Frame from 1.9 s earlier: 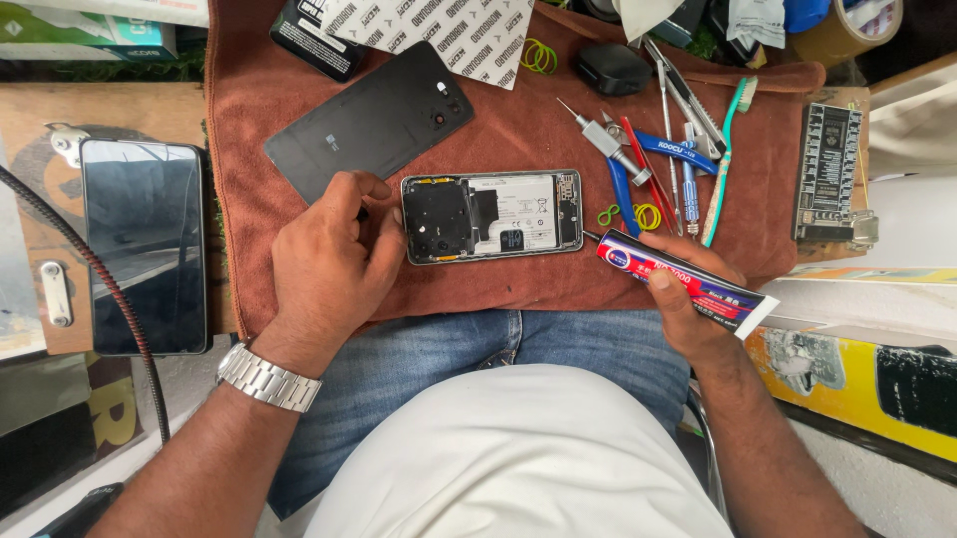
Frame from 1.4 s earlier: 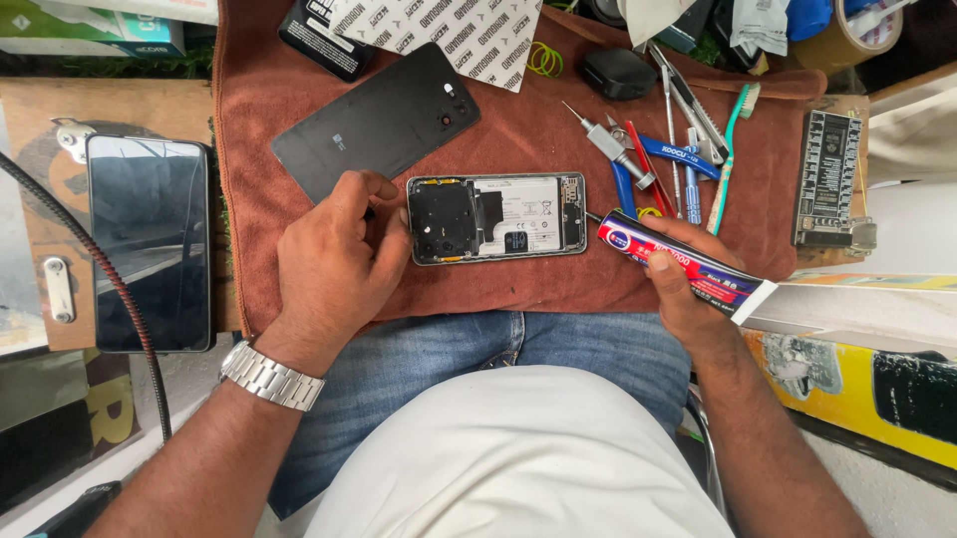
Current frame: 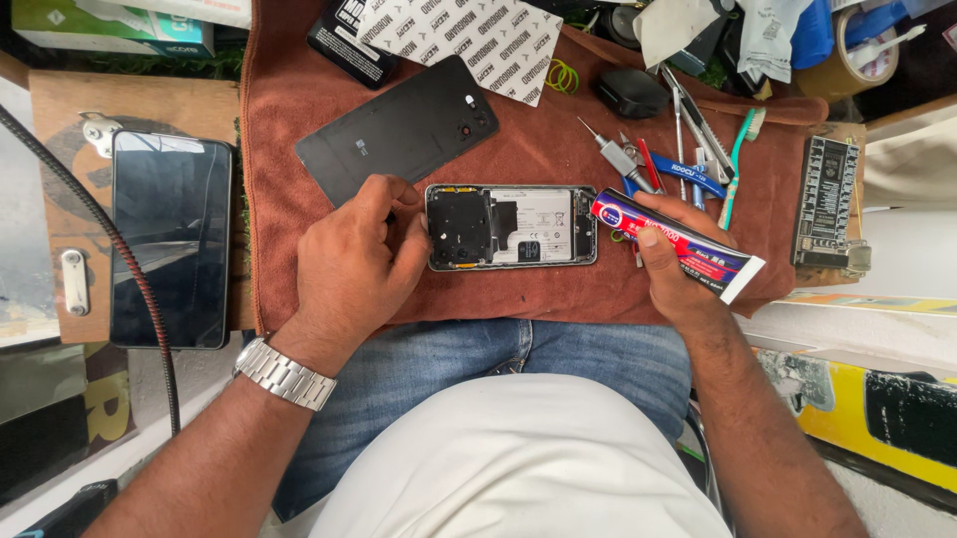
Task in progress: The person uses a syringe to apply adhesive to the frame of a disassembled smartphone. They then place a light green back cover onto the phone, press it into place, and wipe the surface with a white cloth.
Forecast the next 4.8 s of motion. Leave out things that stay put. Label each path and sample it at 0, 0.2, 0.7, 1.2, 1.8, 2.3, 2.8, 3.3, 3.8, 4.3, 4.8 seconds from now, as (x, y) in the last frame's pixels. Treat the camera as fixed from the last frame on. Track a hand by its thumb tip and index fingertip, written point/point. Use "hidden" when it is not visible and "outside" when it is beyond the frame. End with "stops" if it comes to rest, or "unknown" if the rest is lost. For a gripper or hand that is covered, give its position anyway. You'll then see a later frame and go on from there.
red and blue adhesive tube: (676, 245) (676, 245) (661, 240) (639, 235) (606, 230) (574, 229) (481, 322) (450, 288) (489, 318) (488, 313) (485, 303)
small black tube cap: hidden hidden hidden hidden hidden hidden hidden (561, 272) (604, 291) (577, 302) (576, 317)
left hand: (420, 218)/(407, 202) (420, 217)/(407, 204) (419, 216)/(406, 200) (417, 214)/(404, 200) (414, 213)/(400, 199) (413, 217)/(399, 201) (455, 281)/(508, 235) (497, 318)/(504, 284) (531, 336)/(508, 307) (519, 322)/(500, 300) (507, 310)/(486, 292)
right hand: (644, 230)/(643, 198) (647, 230)/(646, 199) (628, 228)/(631, 194) (607, 225)/(606, 190) (571, 225)/(571, 187) (541, 225)/(539, 187) (492, 297)/(490, 238) (549, 291)/(564, 259) (636, 298)/(603, 276) (600, 311)/(570, 287) (582, 331)/(576, 305)

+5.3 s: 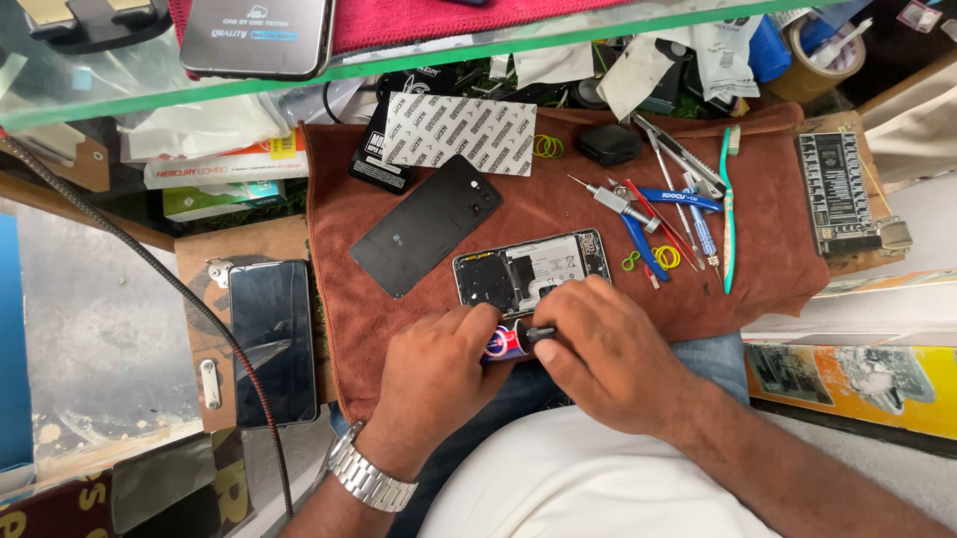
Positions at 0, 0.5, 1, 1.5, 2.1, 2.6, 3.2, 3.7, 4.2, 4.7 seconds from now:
red and blue adhesive tube: (501, 342) (488, 344) (573, 120) hidden hidden hidden hidden (548, 54) stops
black phone back cover: (426, 224) (426, 224) (425, 219) (496, 230) (657, 407) hidden hidden hidden hidden hidden
light green back cover: hidden hidden hidden hidden hidden hidden hidden (549, 263) (517, 270) (514, 272)
left hand: (508, 354)/(487, 339) (493, 355)/(494, 312) (414, 289)/(352, 214) (480, 314)/(403, 249) (485, 326)/(433, 252) (467, 338)/(434, 258) (462, 328)/(435, 248) (315, 331)/(228, 244) (319, 328)/(212, 246) (315, 330)/(195, 244)
right hand: (549, 350)/(558, 336) (531, 323)/(546, 352) (638, 162)/(615, 178) (556, 291)/(535, 232) (741, 293)/(552, 334) (671, 359)/(527, 337) (681, 465)/(561, 375) (558, 305)/(535, 246) (532, 313)/(501, 262) (532, 313)/(500, 265)

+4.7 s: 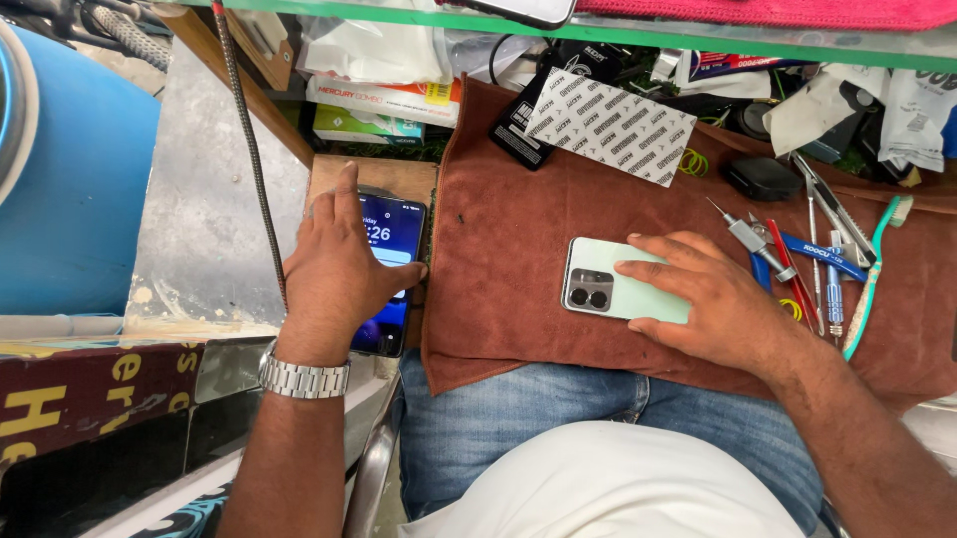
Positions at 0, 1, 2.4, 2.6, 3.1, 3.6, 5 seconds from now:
disassembled smartphone body: (628, 281) (628, 281) (641, 298) (643, 297) (650, 302) (649, 300) (716, 320)
light green back cover: (632, 281) (631, 280) (643, 297) (646, 297) (655, 303) (655, 302) (729, 321)
left hand: (421, 278)/(342, 162) (562, 298)/(550, 256) (588, 273)/(591, 268) (596, 269)/(593, 268) (629, 275)/(620, 274) (625, 277)/(615, 273) (727, 303)/(721, 299)
right hand: (638, 328)/(620, 270) (639, 328)/(616, 271) (625, 317)/(653, 267) (628, 318)/(656, 269) (694, 297)/(701, 274) (748, 305)/(723, 282) (811, 322)/(778, 299)

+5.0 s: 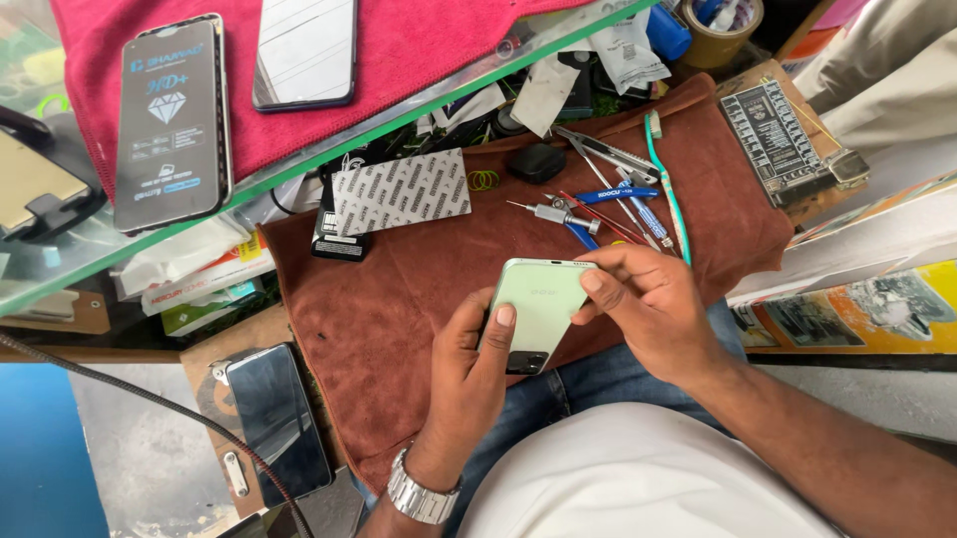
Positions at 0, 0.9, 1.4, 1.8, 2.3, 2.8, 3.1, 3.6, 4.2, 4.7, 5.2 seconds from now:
disassembled smartphone body: (535, 312) (520, 333) (524, 338) (531, 340) (538, 346) (534, 343) (530, 333) (447, 339) (418, 328) stops
light green back cover: (535, 312) (522, 334) (526, 339) (534, 341) (540, 346) (536, 344) (531, 333) (447, 339) (418, 328) stops
left hand: (508, 308)/(522, 297) (488, 306)/(509, 309) (495, 309)/(516, 314) (490, 311)/(516, 318) (507, 314)/(518, 329) (499, 324)/(518, 299) (513, 330)/(512, 287) (447, 311)/(447, 289) (446, 306)/(430, 262) (471, 298)/(451, 258) (472, 290)/(450, 254)
right hand: (592, 277)/(573, 266) (544, 321)/(536, 278) (550, 325)/(541, 286) (555, 326)/(548, 289) (565, 312)/(549, 294) (561, 311)/(548, 294) (570, 288)/(553, 279) (567, 272)/(563, 252) (561, 100)/(543, 80) (575, 93)/(575, 86) (555, 89)/(559, 87)

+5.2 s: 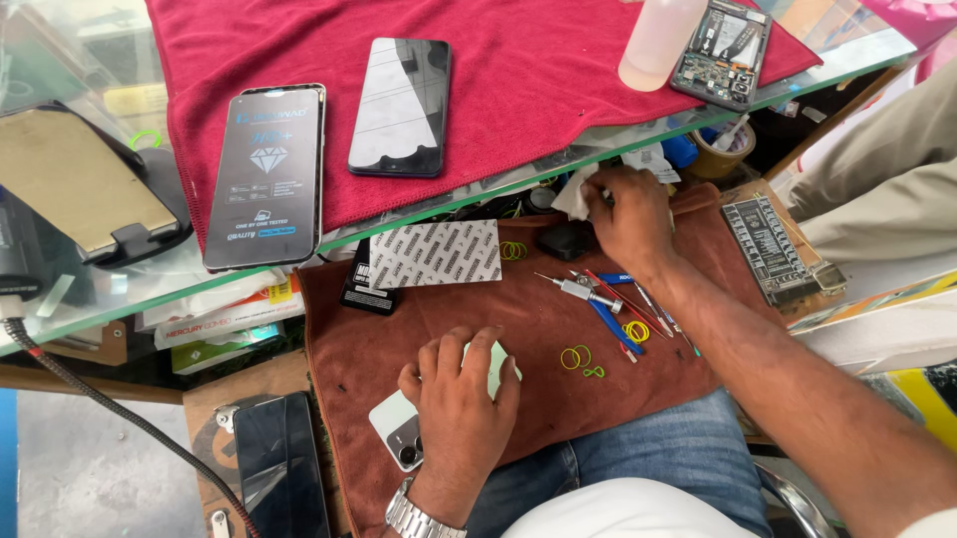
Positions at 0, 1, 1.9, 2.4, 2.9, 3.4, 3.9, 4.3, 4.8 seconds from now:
disassembled smartphone body: (434, 403) (434, 403) (434, 403) (434, 403) (434, 403) (434, 403) (434, 403) (434, 403) (465, 372)
light green back cover: (434, 403) (434, 403) (434, 403) (434, 403) (434, 403) (434, 403) (434, 403) (434, 403) (465, 372)
white cloth: (576, 191) (566, 386) (524, 373) (520, 360) (517, 370) (509, 371) (512, 376) (521, 363) (623, 412)
translucent needle-tip squeeze bottle: (659, 42) (667, 36) (698, 44) (622, 283) (605, 296) (643, 174) hidden hidden hidden
clear needle cap: hidden outside (542, 83) (542, 83) (542, 83) (542, 83) hidden hidden hidden
left hand: (510, 364)/(493, 328) (567, 400)/(549, 406) (490, 365)/(511, 350) (526, 385)/(529, 345) (524, 396)/(523, 357) (499, 373)/(515, 354) (490, 361)/(511, 357) (493, 360)/(505, 348) (486, 401)/(458, 343)
right hand: (585, 191)/(589, 190) outside (663, 90)/outside (623, 280)/(579, 274) (616, 287)/(582, 288) (625, 203)/(660, 134) unknown

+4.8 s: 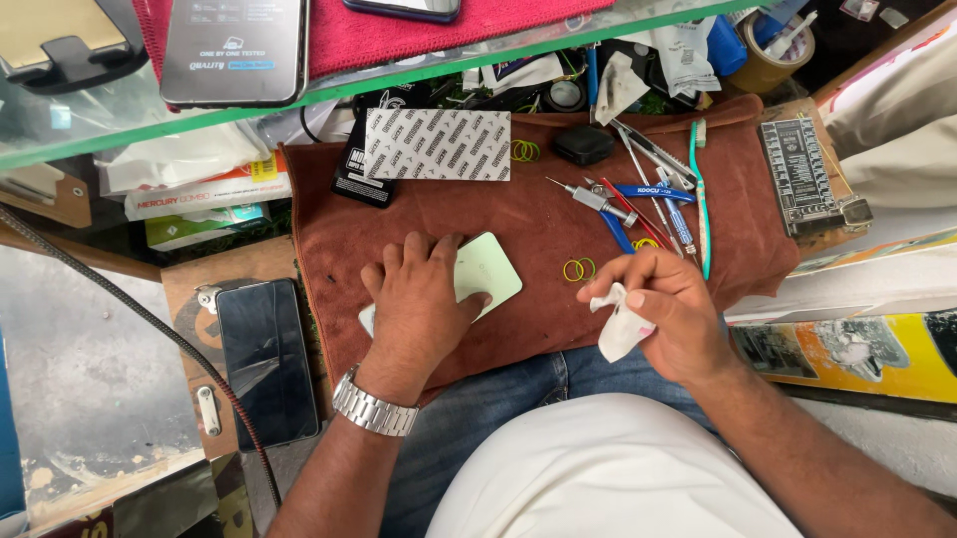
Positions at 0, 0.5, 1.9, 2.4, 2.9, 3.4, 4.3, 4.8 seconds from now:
disassembled smartphone body: (461, 278) (491, 314) (450, 359) (472, 366) (476, 372) (469, 378) (454, 397) (427, 404)
light green back cover: (461, 278) (491, 314) (450, 359) (472, 366) (476, 372) (469, 378) (454, 397) (427, 404)
white cloth: (622, 323) (580, 316) (592, 333) (615, 356) (627, 362) (627, 367) (592, 326) (510, 311)
left hand: (481, 305)/(457, 244) (520, 284)/(504, 259) (505, 293)/(515, 273) (516, 313)/(530, 290) (485, 305)/(535, 295) (493, 310)/(534, 299) (533, 339)/(537, 320) (527, 340)/(523, 323)
right hand: (632, 296)/(631, 296) (595, 292)/(591, 294) (603, 298)/(603, 284) (596, 292)/(581, 278) (606, 297)/(600, 286) (608, 300)/(598, 291) (583, 310)/(582, 290) (555, 329)/(534, 303)

